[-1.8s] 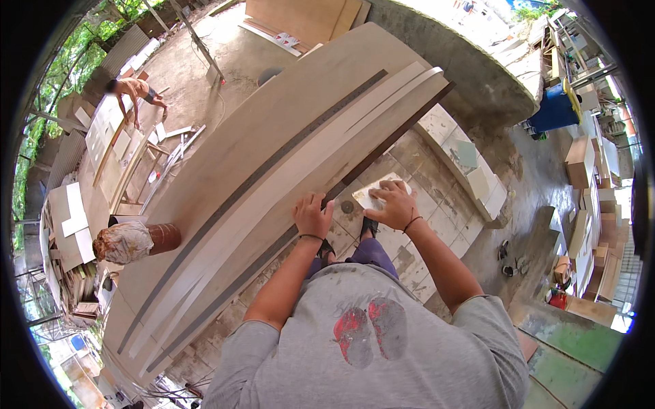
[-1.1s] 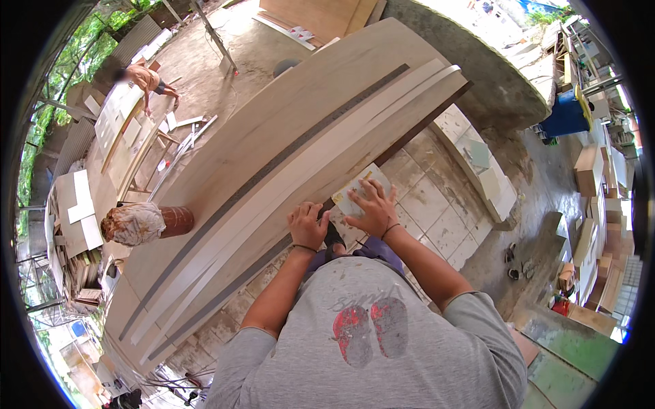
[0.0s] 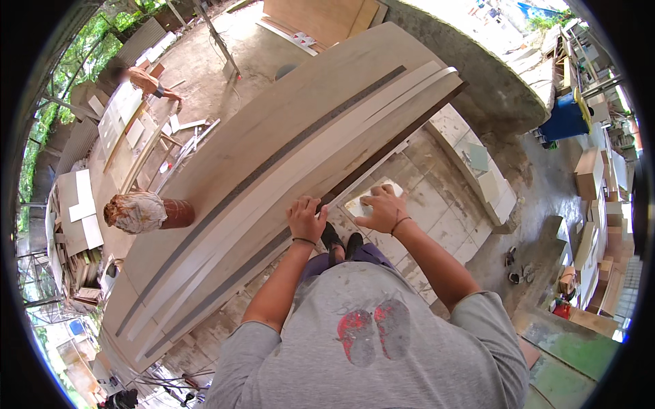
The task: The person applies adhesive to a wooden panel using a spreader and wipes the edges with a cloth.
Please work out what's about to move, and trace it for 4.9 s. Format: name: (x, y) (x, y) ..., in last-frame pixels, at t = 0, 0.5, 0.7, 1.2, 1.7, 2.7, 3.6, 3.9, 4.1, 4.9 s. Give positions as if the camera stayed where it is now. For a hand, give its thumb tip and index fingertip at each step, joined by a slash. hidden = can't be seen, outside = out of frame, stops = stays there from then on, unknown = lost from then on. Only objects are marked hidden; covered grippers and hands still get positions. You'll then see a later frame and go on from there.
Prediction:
glue-stained white spreader: (372, 198) (371, 210) (356, 210) (333, 210) (333, 209) (335, 206) (309, 234) (311, 238) (307, 231) (305, 251)
long dark laminate strip: (280, 238) (272, 235) (275, 236) (269, 248) (269, 250) (272, 248) (267, 251) stops
left hand: (325, 207)/(319, 202) (283, 237)/(274, 228) (285, 235)/(278, 228) (292, 236)/(286, 228) (294, 235)/(288, 229) (295, 235)/(289, 229) (275, 255)/(267, 244) (275, 255)/(269, 247) (276, 254)/(270, 248) (269, 256)/(262, 246)
right hand: (357, 222)/(362, 203) (402, 192)/(365, 192) (366, 215)/(348, 200) (321, 238)/(324, 209) (320, 236)/(326, 208) (321, 235)/(326, 205) (296, 262)/(300, 234) (297, 265)/(301, 236) (295, 261)/(300, 233) (291, 276)/(297, 249)

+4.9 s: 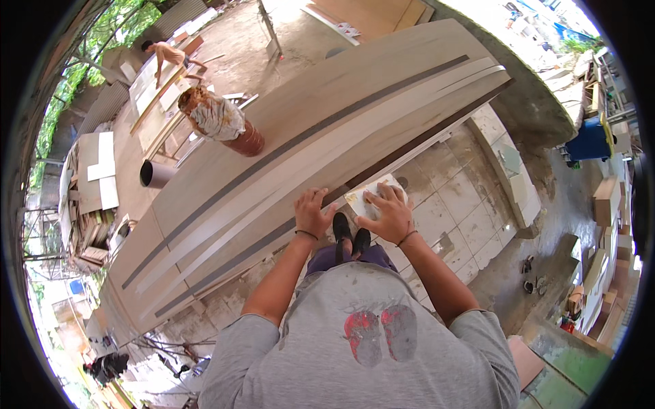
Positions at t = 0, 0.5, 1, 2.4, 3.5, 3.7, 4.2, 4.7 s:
glue-stained white spreader: (376, 198) (346, 201) (349, 199) (381, 201) (366, 187) (367, 185) (370, 189) (365, 211)
long dark laminate strip: (327, 198) (321, 202) (320, 206) (338, 193) (334, 194) (335, 194) (336, 195) (345, 189)
left hand: (331, 205)/(325, 193) (299, 224)/(294, 215) (304, 224)/(300, 216) (333, 206)/(329, 190) (312, 217)/(309, 209) (313, 217)/(309, 208) (313, 216)/(310, 208) (333, 205)/(329, 196)
right hand: (358, 223)/(366, 197) (327, 229)/(334, 202) (332, 229)/(339, 202) (394, 211)/(387, 194) (351, 214)/(357, 187) (351, 213)/(357, 187) (354, 216)/(361, 190) (355, 229)/(365, 209)

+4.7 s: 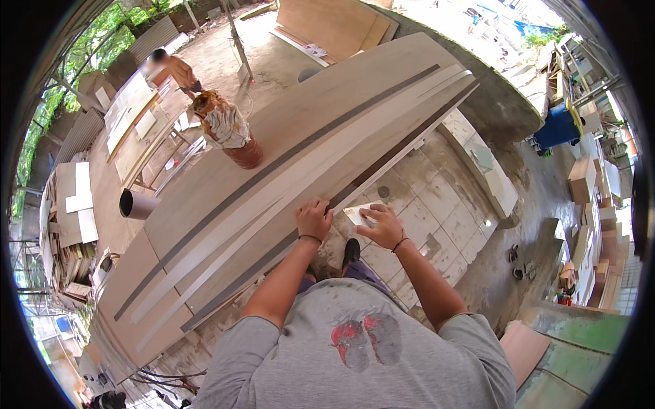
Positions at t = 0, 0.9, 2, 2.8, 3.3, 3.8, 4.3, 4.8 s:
glue-stained white spreader: (363, 214) (358, 201) (359, 195) (370, 229) (367, 210) (359, 205) stops
left hand: (331, 213)/(326, 205) (312, 232)/(310, 224) (313, 231)/(311, 224) (316, 225)/(314, 219) (323, 223)/(319, 210) (311, 229)/(305, 215) stops
right hand: (357, 231)/(363, 212) (346, 229)/(349, 203) (347, 223)/(350, 198) (364, 244)/(371, 227) (365, 223)/(364, 205) unknown

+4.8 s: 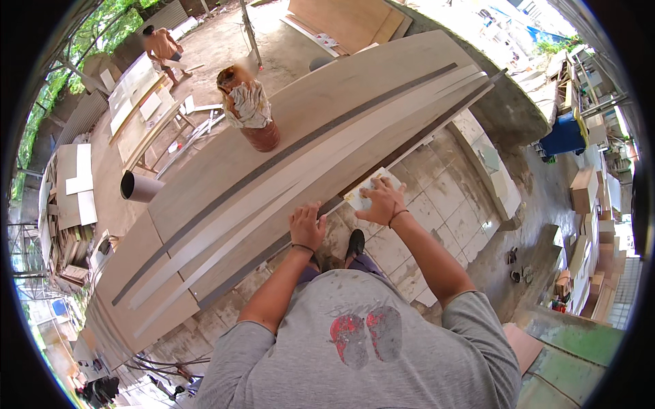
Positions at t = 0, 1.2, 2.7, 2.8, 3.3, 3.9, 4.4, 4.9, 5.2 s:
glue-stained white spreader: (372, 190) (356, 207) (329, 220) (329, 220) (328, 219) (323, 241) (301, 240) (302, 237) (308, 239)
long dark laminate strip: (360, 182) (360, 181) (356, 186) (356, 185) (356, 184) (348, 188) stops
left hand: (324, 217)/(320, 204) (313, 227)/(309, 212) (293, 242)/(288, 225) (294, 241)/(289, 226) (294, 241)/(289, 227) (270, 256)/(261, 242) (264, 260)/(256, 249) (268, 260)/(262, 249) (269, 260)/(263, 250)
right hand: (359, 216)/(364, 192) (344, 235)/(348, 207) (315, 248)/(321, 220) (315, 247)/(321, 220) (315, 246)/(320, 219) (309, 268)/(314, 243) (288, 266)/(292, 238) (291, 266)/(296, 239) (297, 268)/(303, 244)

